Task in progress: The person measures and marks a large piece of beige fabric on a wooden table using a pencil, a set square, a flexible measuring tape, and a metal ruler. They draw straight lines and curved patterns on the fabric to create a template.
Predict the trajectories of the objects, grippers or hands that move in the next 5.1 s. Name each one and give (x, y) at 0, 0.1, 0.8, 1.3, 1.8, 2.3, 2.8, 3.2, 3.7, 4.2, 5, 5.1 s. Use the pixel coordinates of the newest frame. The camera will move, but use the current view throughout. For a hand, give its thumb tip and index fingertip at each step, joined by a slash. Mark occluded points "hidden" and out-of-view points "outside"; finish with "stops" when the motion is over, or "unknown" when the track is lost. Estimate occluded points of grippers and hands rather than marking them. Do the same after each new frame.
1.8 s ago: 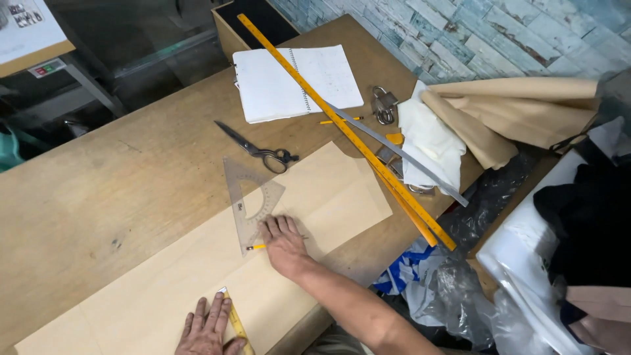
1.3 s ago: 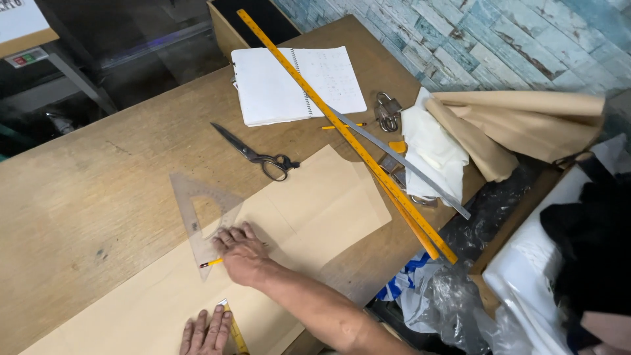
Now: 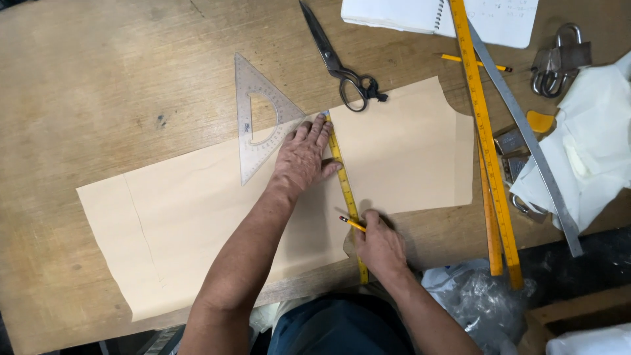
yellow pencil: (356, 226) (356, 225) (362, 224) (401, 211) (385, 206) (368, 186) (370, 189) (367, 190) (376, 197) (373, 203) stops
left hand: (341, 167)/(327, 124) (342, 167)/(328, 124) (343, 172)/(328, 125) (343, 174)/(328, 125) (346, 182)/(328, 124) stops
right hand: (360, 230)/(366, 219) (356, 230)/(365, 219) (359, 226)/(369, 219) (403, 202)/(386, 198) (382, 203)/(372, 189) (365, 186)/(358, 170) (368, 189)/(361, 169) (365, 190)/(358, 173) (371, 199)/(365, 180) (369, 204)/(362, 189) stops

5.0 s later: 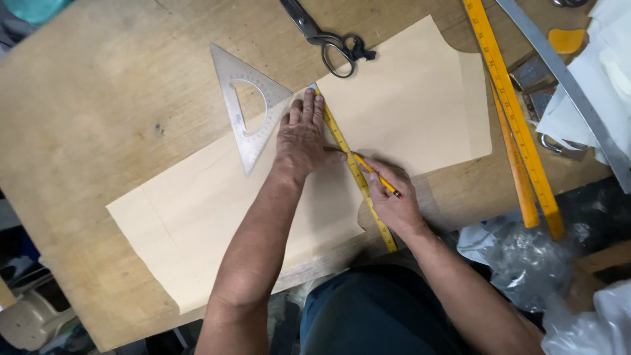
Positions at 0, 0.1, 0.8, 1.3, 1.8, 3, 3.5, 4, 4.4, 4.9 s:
yellow flexible measuring tape: (355, 169) (356, 170) (355, 166) (367, 163) (365, 166) (353, 163) (353, 165) (352, 167) (383, 183) (412, 151)
yellow pencil: (377, 176) (377, 175) (375, 174) (380, 176) (379, 174) (376, 171) (375, 172) (402, 191) (404, 189) (453, 170)
left hand: (347, 158)/(318, 97) (346, 160)/(319, 97) (347, 157)/(319, 97) (353, 152)/(325, 95) (350, 152)/(325, 98) (342, 159)/(317, 99) (345, 157)/(318, 97) (342, 158)/(317, 101) (382, 144)/(373, 141) (379, 206)/(380, 197)
right hand: (371, 174)/(363, 160) (370, 173)/(362, 159) (373, 175)/(364, 160) (377, 179)/(368, 162) (379, 179)/(367, 163) (372, 172)/(362, 159) (371, 174)/(363, 159) (396, 192)/(391, 172) (391, 188)/(383, 189) (430, 170)/(420, 181)

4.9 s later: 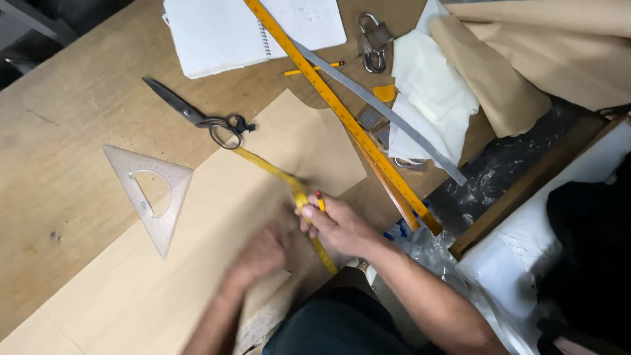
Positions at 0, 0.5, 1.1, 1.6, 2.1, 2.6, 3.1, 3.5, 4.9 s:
yellow flexible measuring tape: (300, 195) (315, 141) (328, 85) (292, 40) (286, 61) (285, 62) (285, 66) (287, 67) hidden
yellow pencil: (321, 203) (351, 187) (383, 169) (405, 125) (403, 121) (427, 111) (450, 121) (419, 176) hidden
curved metal ruler: (377, 104) (377, 104) (377, 104) (376, 105) (368, 99) (387, 88) (398, 64) (391, 101) (178, 182)
left hand: (289, 249)/(290, 240) (296, 309)/(293, 286) (314, 14)/(312, 45) (341, 158)/(329, 137) (367, 194)/(357, 191) (367, 197)/(374, 186) (370, 194)/(373, 187) (328, 120)/(341, 92) (200, 345)/(193, 331)
right hand: (304, 208)/(300, 219) outside (369, 173)/(366, 181) (403, 128)/(402, 125) (401, 132)/(409, 126) (428, 120)/(436, 115) (433, 133)/(441, 133) (399, 157)/(400, 160) unknown

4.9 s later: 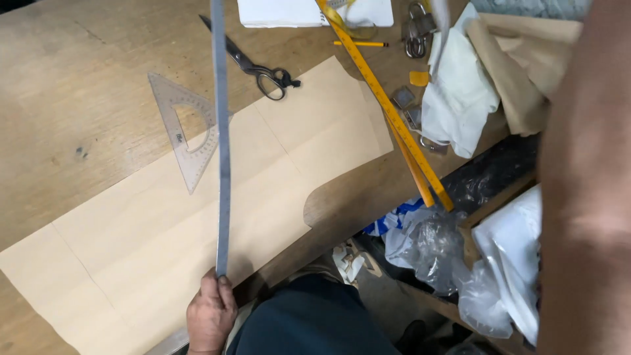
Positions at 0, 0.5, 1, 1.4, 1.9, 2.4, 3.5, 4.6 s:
yellow flexible measuring tape: hidden (357, 81) (329, 114) (329, 114) hidden hidden hidden hidden
yellow pencil: hidden (448, 87) (334, 192) (256, 265) outside outside outside outside
curved metal ruler: (222, 123) (201, 175) (191, 248) (99, 298) (60, 308) (88, 308) (110, 298) (106, 305)
left hand: (224, 282)/(216, 269) (221, 306)/(210, 295) (192, 344)/(179, 331) outside/(119, 350) outside outside/(93, 348) outside/(90, 345) outside/(90, 353)

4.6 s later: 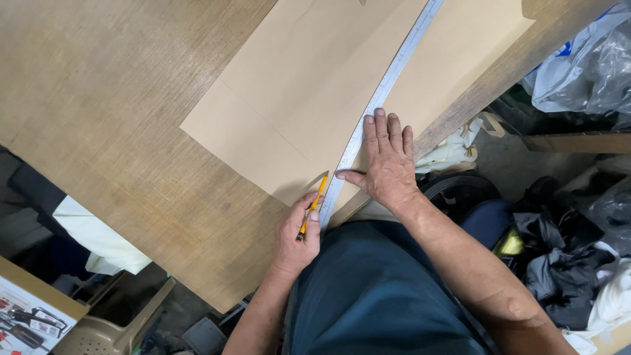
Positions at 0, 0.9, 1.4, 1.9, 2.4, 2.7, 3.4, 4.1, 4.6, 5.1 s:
yellow pencil: (313, 206) (325, 193) (334, 170) (339, 152) (277, 206) (300, 187) (323, 180) (334, 176) (341, 169) (342, 168)
curved metal ruler: (376, 104) (386, 89) (380, 96) (376, 103) (379, 102) (407, 90) (408, 55) (406, 54) (409, 54) (410, 49)
left hand: (314, 212)/(318, 192) (327, 201)/(330, 181) (338, 177)/(339, 156) (343, 148)/(347, 139) (287, 214)/(290, 192) (312, 200)/(308, 178) (329, 198)/(327, 171) (338, 188)/(336, 164) (345, 179)/(343, 156) (342, 176)/(345, 155)
right hand: (337, 178)/(370, 119) (337, 177)/(371, 119) (338, 177)/(370, 118) (339, 177)/(369, 116) (337, 176)/(369, 118) (348, 170)/(387, 116) (360, 128)/(399, 63) stops

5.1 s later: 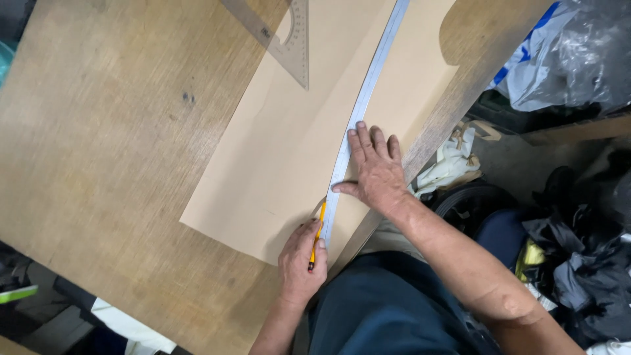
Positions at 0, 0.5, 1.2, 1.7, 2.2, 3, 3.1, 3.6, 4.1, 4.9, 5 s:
yellow pencil: (318, 235) (320, 229) (318, 242) (327, 216) (349, 150) (353, 143) (357, 131) (375, 81) (373, 85) (348, 110) (345, 114)
curved metal ruler: (357, 116) (356, 116) (356, 119) (356, 118) (361, 105) (360, 104) (361, 101) (365, 98) (369, 86) stops
left hand: (320, 242)/(319, 222) (323, 237)/(320, 216) (323, 249)/(320, 228) (330, 222)/(329, 202) (351, 157)/(350, 139) (353, 149)/(353, 128) (358, 135)/(359, 115) (377, 87)/(376, 71) (372, 92)/(374, 71) (386, 51)/(369, 71) (360, 105)/(354, 117)
right hand: (333, 191)/(352, 131) (331, 188)/(351, 129) (333, 190)/(352, 131) (333, 190)/(352, 130) (348, 180)/(354, 127) (353, 127)/(377, 61) (353, 127)/(378, 61) (366, 120)/(379, 61) (359, 111)/(386, 42) (363, 103)/(388, 44) (363, 102)/(389, 42)

